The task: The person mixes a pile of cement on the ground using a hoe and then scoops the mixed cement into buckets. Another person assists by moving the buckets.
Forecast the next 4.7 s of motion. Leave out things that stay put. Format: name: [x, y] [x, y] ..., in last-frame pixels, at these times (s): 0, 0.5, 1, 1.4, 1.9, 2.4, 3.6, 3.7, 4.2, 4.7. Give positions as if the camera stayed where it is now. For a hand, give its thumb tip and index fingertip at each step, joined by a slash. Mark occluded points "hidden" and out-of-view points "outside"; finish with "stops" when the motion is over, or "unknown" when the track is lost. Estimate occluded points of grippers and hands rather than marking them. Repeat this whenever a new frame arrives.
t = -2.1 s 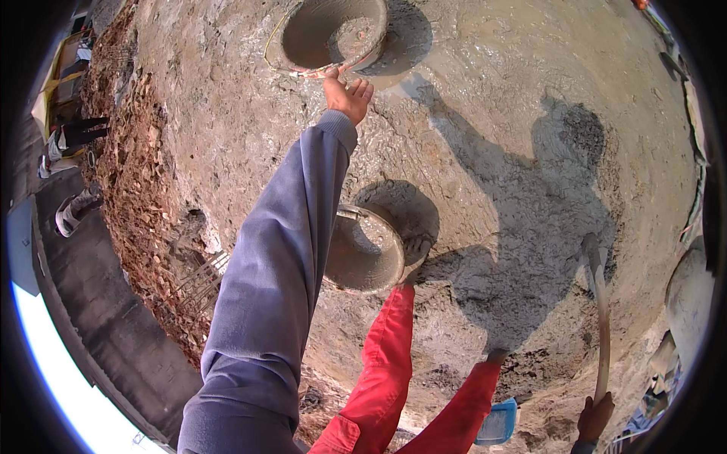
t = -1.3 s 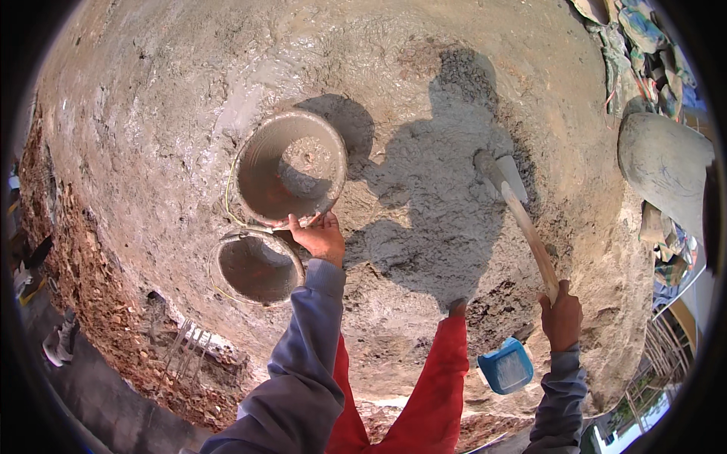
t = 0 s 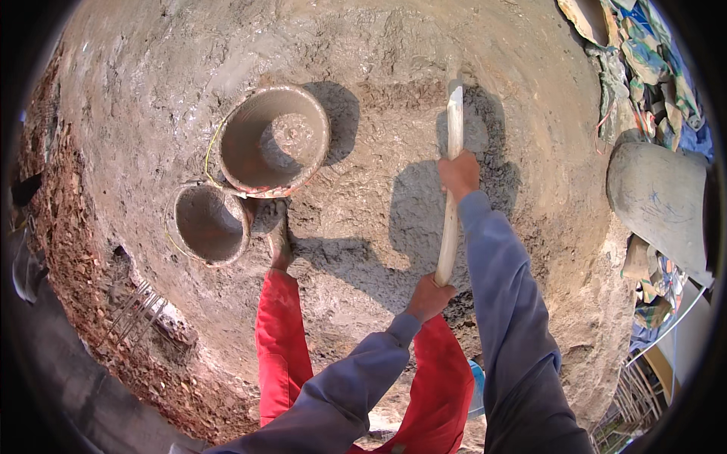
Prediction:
hoe with wooden handle: [454, 165] [454, 307] [499, 169] [435, 294] [512, 66] [435, 218] [438, 291] [421, 325] [488, 201] [400, 321]
left hand: [453, 291]/[449, 288] [388, 400]/[383, 392] [476, 275]/[472, 276] [373, 397]/[364, 390] [481, 152]/[474, 149] [398, 348]/[394, 348] [363, 397]/[356, 390] [345, 413]/[339, 407] [428, 327]/[421, 318] [397, 417]/[375, 404]
right hand: [444, 158]/[452, 160] [429, 318]/[437, 312] [488, 157]/[488, 164] [408, 317]/[413, 320] [490, 82]/[488, 89] [417, 239]/[419, 239] [412, 302]/[416, 305] [395, 340]/[400, 344] [470, 200]/[474, 207] [386, 291]/[389, 297]

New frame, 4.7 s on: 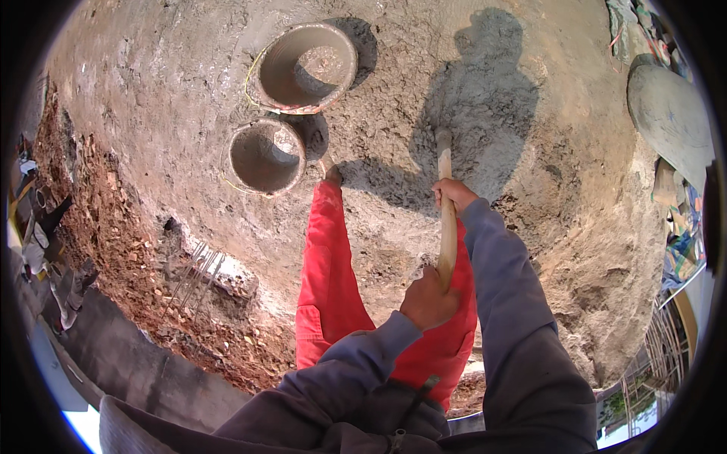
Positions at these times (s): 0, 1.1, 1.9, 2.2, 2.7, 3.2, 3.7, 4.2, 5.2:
hoe with wooden handle: [448, 204] [426, 187] [526, 157] [472, 197] [411, 195] [304, 146] [568, 131] [482, 161] [318, 202]
left hand: [453, 290]/[433, 282] [281, 227]/[282, 221] [494, 252]/[485, 247] [448, 283]/[436, 275] [363, 359]/[342, 330] [240, 238]/[241, 237] [480, 185]/[478, 171] [449, 269]/[440, 264] [245, 354]/[243, 337]
right hand: [433, 185]/[436, 190] [368, 170]/[380, 174] [513, 150]/[515, 157] [459, 181]/[458, 184] [415, 174]/[420, 180] [261, 156]/[271, 156] [566, 115]/[563, 116] [473, 155]/[475, 163] [301, 194]/[311, 200]

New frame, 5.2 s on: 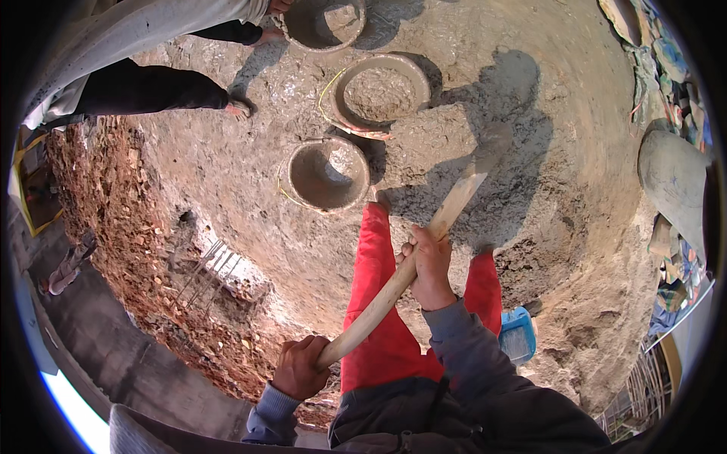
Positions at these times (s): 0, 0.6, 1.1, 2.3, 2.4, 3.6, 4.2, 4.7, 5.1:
hoe with wooden handle: [429, 236] [538, 213] [475, 208] [337, 253] [335, 259] [462, 253] [368, 288] [421, 275] [494, 188]
left hand: [326, 365]/[328, 349] [433, 269]/[430, 262] [464, 311]/[455, 309] [291, 321]/[291, 320] [290, 319]/[289, 318] [461, 329]/[449, 321] [291, 369]/[291, 366] [331, 287]/[328, 284] [463, 276]/[457, 270]
right hand: [413, 226]/[420, 233] [526, 203]/[529, 208] [467, 215]/[471, 216] [312, 273]/[316, 273] [310, 278]/[314, 278] [452, 243]/[454, 245] [340, 297]/[346, 299] [371, 274]/[381, 276] [483, 189]/[485, 190]

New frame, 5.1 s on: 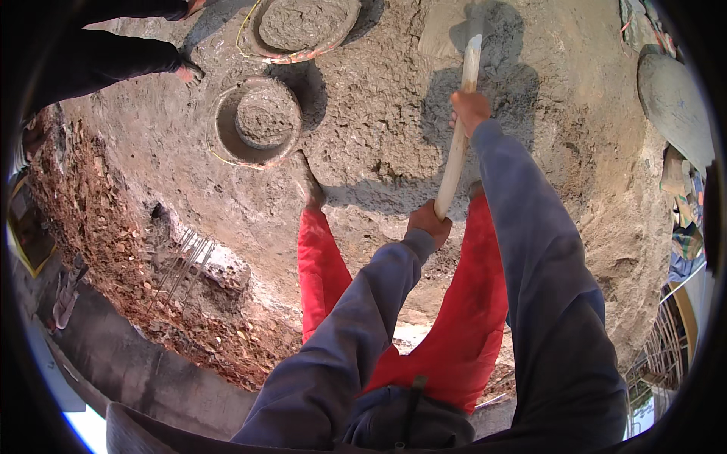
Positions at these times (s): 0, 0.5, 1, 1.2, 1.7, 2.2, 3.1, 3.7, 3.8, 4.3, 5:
hoe with wooden handle: [467, 96] [428, 230] [340, 278] [291, 247] [403, 202] [424, 213] [262, 248] [510, 397] [474, 390] [370, 375] hidden
left hand: [446, 222]/[437, 215] [438, 317]/[421, 312] [288, 398]/[283, 382] [245, 346]/[246, 343] [307, 254]/[302, 248] [414, 314]/[400, 304] [195, 304]/[193, 301] [263, 323]/[259, 292] [246, 313]/[248, 294] [243, 300]/[251, 287] [272, 316]/[270, 305]
right hand: [452, 100]/[456, 104] [417, 221]/[419, 227] [334, 269]/[339, 275] [254, 267]/[263, 268] [365, 184]/[376, 194] [416, 201]/[416, 206] [214, 266]/[223, 265] [523, 391]/[525, 396] [475, 382]/[475, 386] [354, 383]/[355, 385] [346, 383]/[345, 385]

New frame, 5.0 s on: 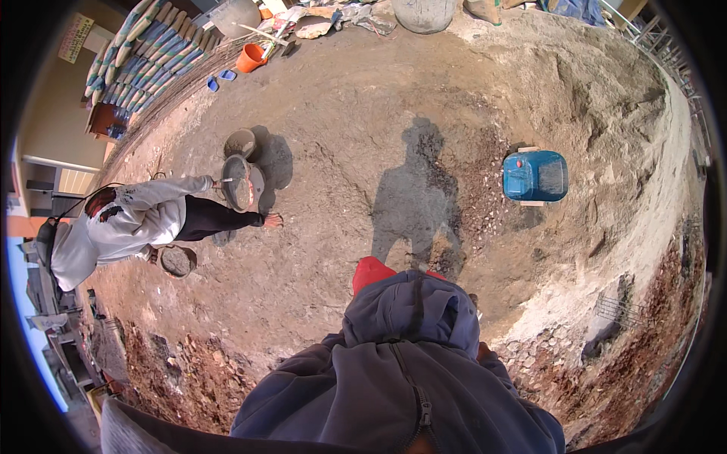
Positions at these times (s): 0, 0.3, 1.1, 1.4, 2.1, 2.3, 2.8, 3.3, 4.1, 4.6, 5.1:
hoe with wooden handle: hidden hidden [430, 252] [381, 238] [287, 209] [288, 207] [288, 229] [282, 235] [272, 245] stops
white bucket with orange stains: [237, 184] [237, 184] [237, 184] [237, 184] [237, 184] [237, 184] [237, 185] [228, 193] [198, 189] [266, 122] [286, 89]
gray cement-coated bucket with wire handle: [241, 144] [241, 144] [241, 144] [241, 144] [241, 144] [241, 144] [241, 144] [241, 144] [258, 158] [287, 186] [288, 180]
left hand: [356, 317]/[353, 313] [355, 316]/[352, 313] [323, 318]/[324, 319] [257, 295]/[260, 295] [219, 217]/[228, 219] [225, 212]/[235, 217] [222, 214]/[231, 211] [211, 218]/[220, 215] [183, 192]/[187, 197] [243, 125]/[245, 126] [263, 89]/[263, 87]
right hand: [464, 349]/[466, 352] [472, 338]/[473, 340] [451, 284]/[454, 286] [391, 272]/[397, 275] [304, 244]/[312, 247] [296, 242]/[303, 247] [286, 260]/[294, 266] [270, 180]/[274, 184] [259, 165]/[257, 169] [276, 210]/[274, 211] [271, 201]/[270, 200]

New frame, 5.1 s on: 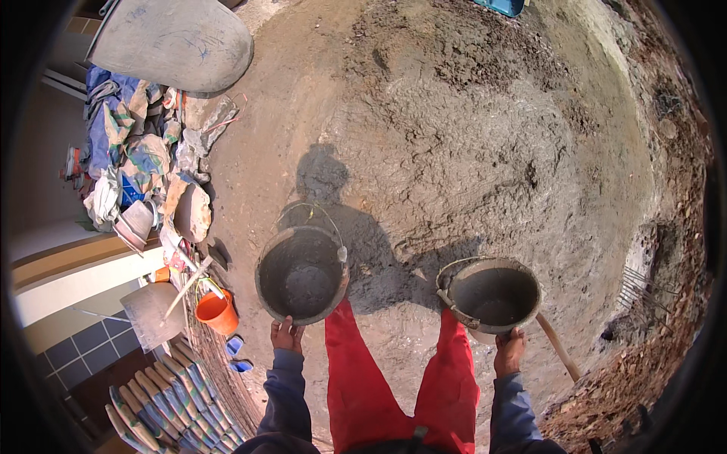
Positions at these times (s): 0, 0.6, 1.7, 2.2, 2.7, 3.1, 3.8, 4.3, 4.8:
hoe with wooden handle: [551, 335] [551, 335] [523, 303] [540, 236] outside [441, 75] [463, 92] [557, 8] [501, 81]
white bucket with orange stains: [301, 275] [277, 188] stops
gray cement-coated bucket with wire handle: [492, 296] [351, 153] [319, 124] stops
left hand: [289, 318]/[284, 317] [267, 227]/[266, 226] [417, 323]/[414, 312] [523, 362]/[513, 325] [468, 105]/[462, 103] [462, 145]/[453, 149] [486, 195]/[476, 198] [524, 104]/[519, 97] [483, 157]/[471, 148]
right hand: [515, 328]/[513, 330] [382, 173]/[380, 173] [529, 334]/[537, 328] [533, 264]/[534, 271] [451, 7]/[462, 12] [434, 75]/[441, 80] [446, 94]/[454, 96] [532, 0]/[539, 6] [488, 86]/[490, 90]

